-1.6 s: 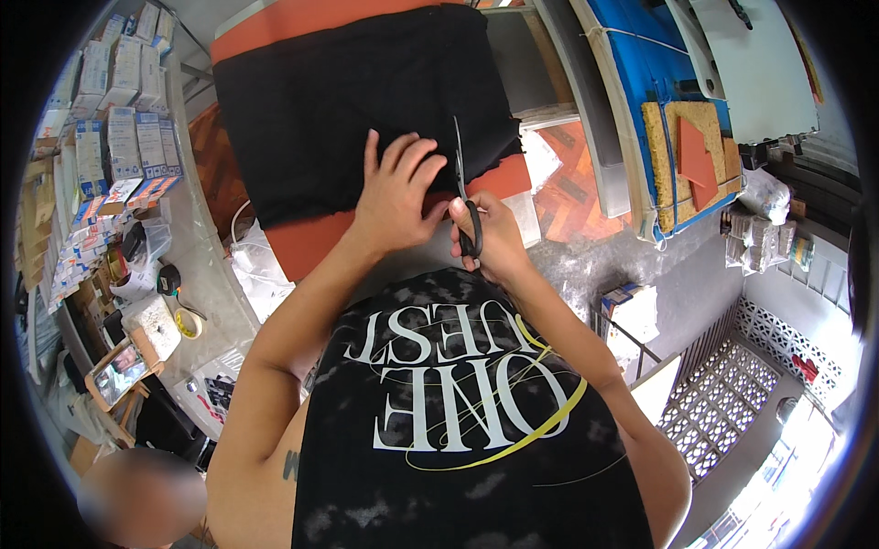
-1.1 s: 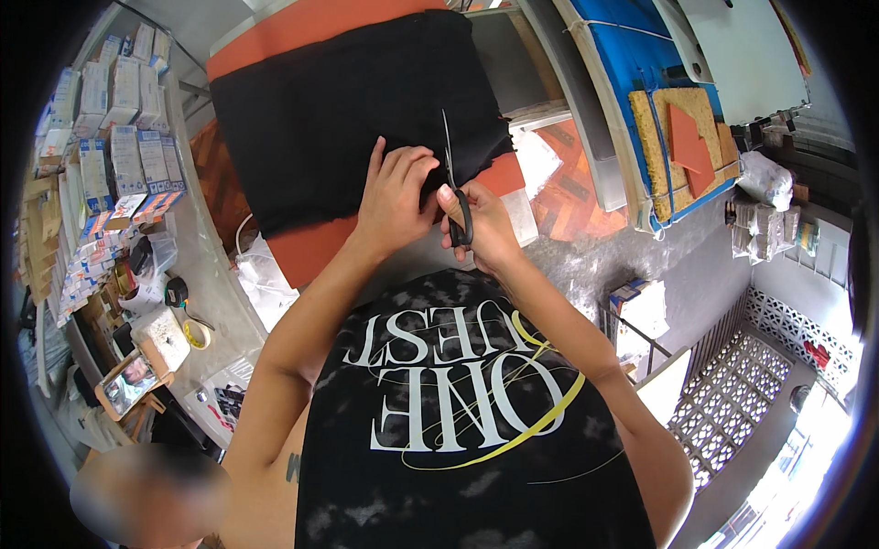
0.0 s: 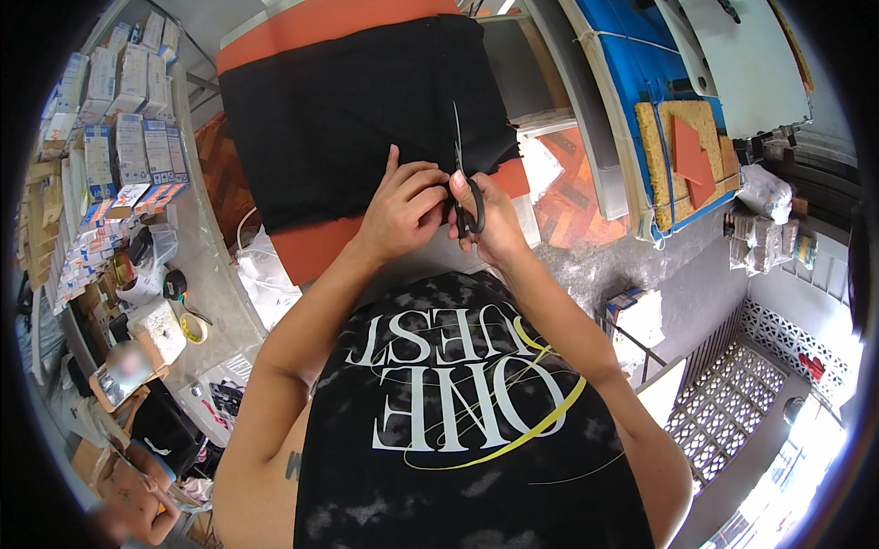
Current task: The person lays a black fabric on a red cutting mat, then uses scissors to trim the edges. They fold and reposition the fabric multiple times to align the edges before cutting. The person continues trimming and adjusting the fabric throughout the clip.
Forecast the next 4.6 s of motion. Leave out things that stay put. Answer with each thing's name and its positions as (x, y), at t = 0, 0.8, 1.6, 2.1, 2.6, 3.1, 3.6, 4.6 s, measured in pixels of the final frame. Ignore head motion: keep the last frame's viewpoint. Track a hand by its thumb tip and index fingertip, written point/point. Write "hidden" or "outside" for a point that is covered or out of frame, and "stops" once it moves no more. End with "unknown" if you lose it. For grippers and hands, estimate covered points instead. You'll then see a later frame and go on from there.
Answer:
black-handled scissors: (461, 178) (459, 181) (462, 166) (461, 169) (460, 170) (458, 163) (458, 152) (468, 217)
black fabric: (364, 118) (362, 123) (362, 117) (362, 117) (362, 118) (362, 118) (359, 122) (370, 156)
left hand: (436, 204)/(445, 194) (435, 209)/(440, 202) (436, 202)/(439, 195) (436, 200)/(440, 193) (437, 201)/(442, 194) (437, 203)/(442, 195) (437, 203)/(440, 196) (325, 257)/(320, 249)
right hand: (451, 175)/(457, 200) (452, 177)/(453, 200) (457, 164)/(454, 186) (449, 166)/(456, 188) (446, 166)/(457, 190) (444, 160)/(455, 184) (446, 148)/(456, 172) (462, 220)/(463, 231)

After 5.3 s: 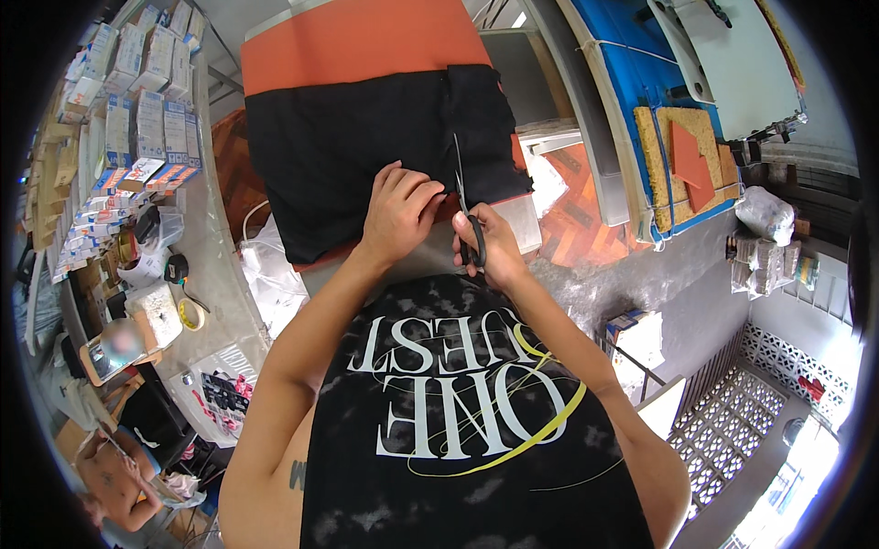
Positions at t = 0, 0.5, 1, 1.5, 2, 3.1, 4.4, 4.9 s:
black-handled scissors: (463, 209) (461, 207) (463, 203) (463, 211) (461, 201) (460, 201) (465, 200) (459, 172)
right hand: (455, 213)/(459, 228) (451, 212)/(458, 229) (452, 210)/(458, 224) (447, 220)/(460, 229) (450, 207)/(456, 221) (446, 201)/(455, 219) (465, 203)/(457, 224) (450, 174)/(454, 199)

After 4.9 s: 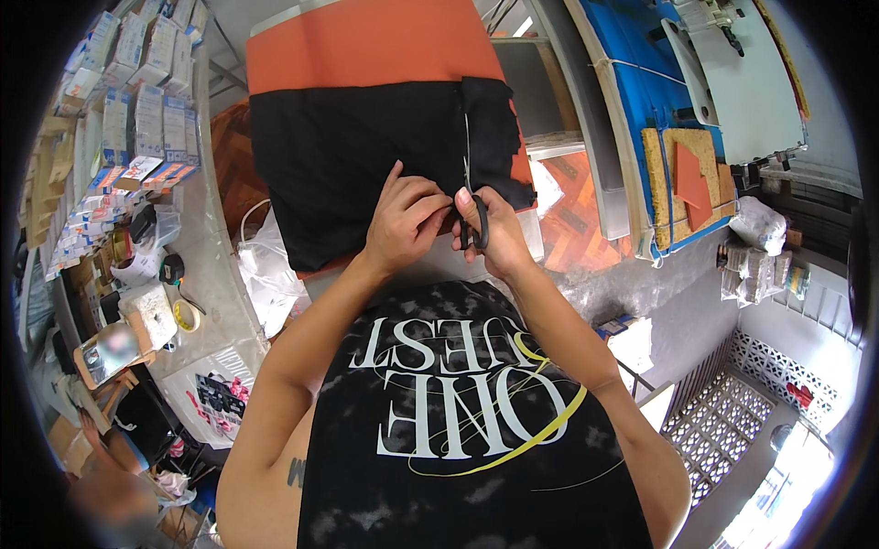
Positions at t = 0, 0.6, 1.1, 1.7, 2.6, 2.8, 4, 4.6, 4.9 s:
black-handled scissors: (467, 184) (469, 175) (467, 175) (469, 170) (465, 154) (465, 156) (479, 149) (468, 135) (467, 138)
left hand: (441, 214)/(446, 202) (442, 215)/(447, 205) (443, 215)/(448, 205) (445, 215)/(449, 208) (434, 167)/(409, 108) (436, 167)/(408, 107) (434, 154)/(403, 106) (427, 94)/(424, 80) (417, 89)/(415, 75)
right hand: (459, 187)/(461, 210) (460, 180)/(461, 204) (458, 181)/(463, 203) (464, 173)/(465, 200) (458, 159)/(459, 185) (455, 160)/(460, 187) (484, 152)/(470, 184) (464, 137)/(468, 169) (467, 144)/(465, 172)

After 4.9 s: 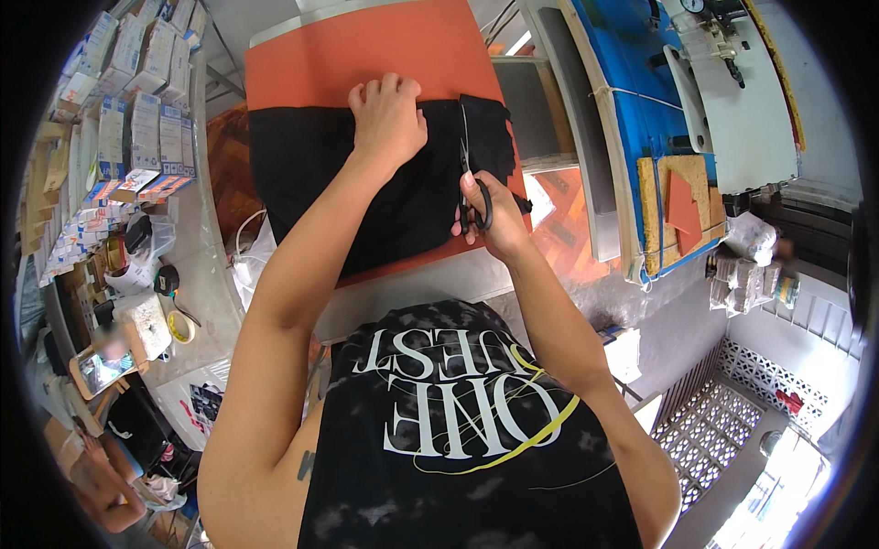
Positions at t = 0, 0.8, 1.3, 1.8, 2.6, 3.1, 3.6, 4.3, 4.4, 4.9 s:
black fabric: (385, 188) (359, 179) stops
left hand: (417, 110)/(415, 96) (437, 170)/(435, 147) (437, 170)/(435, 146) (439, 170)/(436, 157) (438, 186)/(438, 173) (427, 172)/(421, 169) (433, 177)/(426, 171) stops
right hand: (466, 170)/(462, 196) (453, 166)/(463, 192) (451, 160)/(462, 185) (457, 153)/(462, 183) (465, 154)/(464, 183) (458, 155)/(461, 183) (452, 154)/(461, 184) (461, 160)/(462, 185) (457, 159)/(463, 184) (453, 163)/(465, 191)

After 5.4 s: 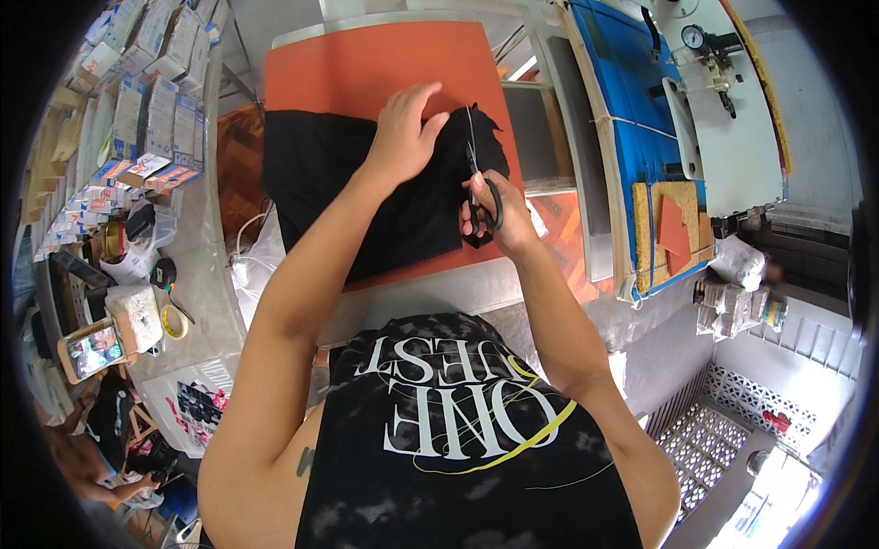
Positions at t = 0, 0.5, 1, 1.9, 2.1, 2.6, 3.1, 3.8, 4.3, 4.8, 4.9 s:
left hand: (445, 118)/(437, 97) (451, 112)/(449, 118) (442, 108)/(441, 94) (435, 126)/(439, 94) (439, 128)/(445, 94) (443, 126)/(448, 93) (442, 130)/(446, 95) (447, 141)/(449, 101) (449, 147)/(453, 112) (441, 118)/(441, 119) (443, 119)/(442, 122)
right hand: (472, 171)/(465, 191) (481, 188)/(461, 196) (483, 196)/(454, 197) (471, 207)/(452, 202) (473, 204)/(454, 199) (454, 204)/(455, 195) (462, 206)/(454, 197) (462, 203)/(449, 196) (454, 204)/(453, 197) (478, 207)/(456, 196) (480, 208)/(456, 193)

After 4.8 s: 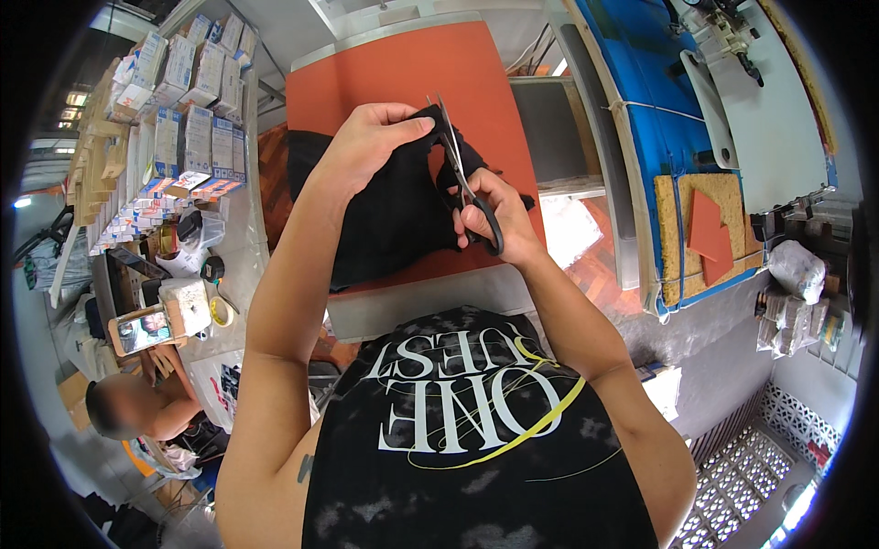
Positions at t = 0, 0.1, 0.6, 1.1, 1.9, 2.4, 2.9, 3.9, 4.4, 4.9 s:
black-handled scissors: (457, 167) (457, 165) (457, 164) (455, 164) (454, 165) (454, 172) (454, 169) (454, 176) (468, 175) (788, 144)
black fabric: (385, 213) (385, 213) (385, 212) (382, 216) (382, 220) (380, 221) (380, 221) (380, 223) (382, 229) (347, 214)
left hand: (429, 124)/(434, 124) (430, 124)/(435, 126) (433, 124)/(436, 126) (434, 124)/(437, 127) (437, 135)/(442, 139) (430, 141)/(435, 145) (427, 129)/(437, 136) (425, 140)/(434, 149) (427, 155)/(430, 164) (440, 163)/(429, 153)
right hand: (461, 210)/(457, 199) (461, 210)/(456, 196) (456, 208)/(456, 197) (446, 209)/(454, 194) (446, 211)/(456, 195) (453, 224)/(458, 199) (444, 224)/(457, 194) (445, 231)/(461, 204) (459, 228)/(473, 203) (775, 156)/(775, 133)

